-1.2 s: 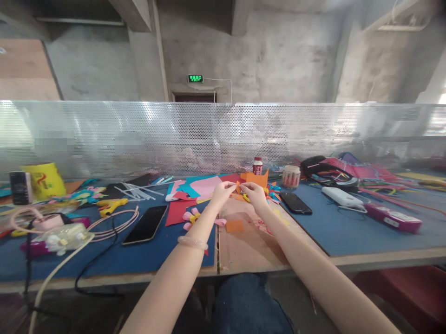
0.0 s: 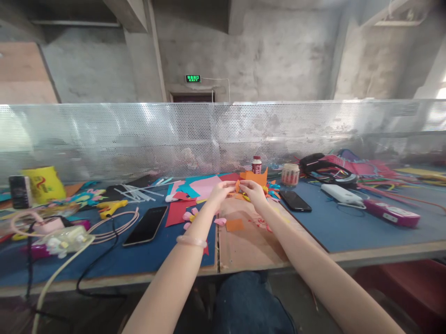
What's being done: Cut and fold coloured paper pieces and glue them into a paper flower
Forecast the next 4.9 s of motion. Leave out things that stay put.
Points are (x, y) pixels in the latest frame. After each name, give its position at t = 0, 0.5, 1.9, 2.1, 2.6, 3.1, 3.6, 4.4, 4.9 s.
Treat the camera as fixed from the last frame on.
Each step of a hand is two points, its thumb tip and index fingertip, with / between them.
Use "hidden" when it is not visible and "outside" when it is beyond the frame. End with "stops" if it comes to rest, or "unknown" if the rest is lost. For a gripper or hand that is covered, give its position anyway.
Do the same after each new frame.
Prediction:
small folded orange paper petal: (237, 186) (236, 193) (208, 223) stops
orange paper square: (234, 225) (234, 225) (234, 225) (234, 225) (233, 224) (232, 193) (227, 197) stops
left hand: (237, 188)/(238, 183) (234, 191)/(235, 186) (199, 228)/(204, 222) (199, 227)/(205, 223) (204, 217)/(209, 216) (221, 185)/(222, 188) (224, 193)/(223, 193) (224, 193)/(224, 193) (224, 191)/(228, 192)
right hand: (240, 185)/(239, 183) (237, 189)/(238, 194) unknown

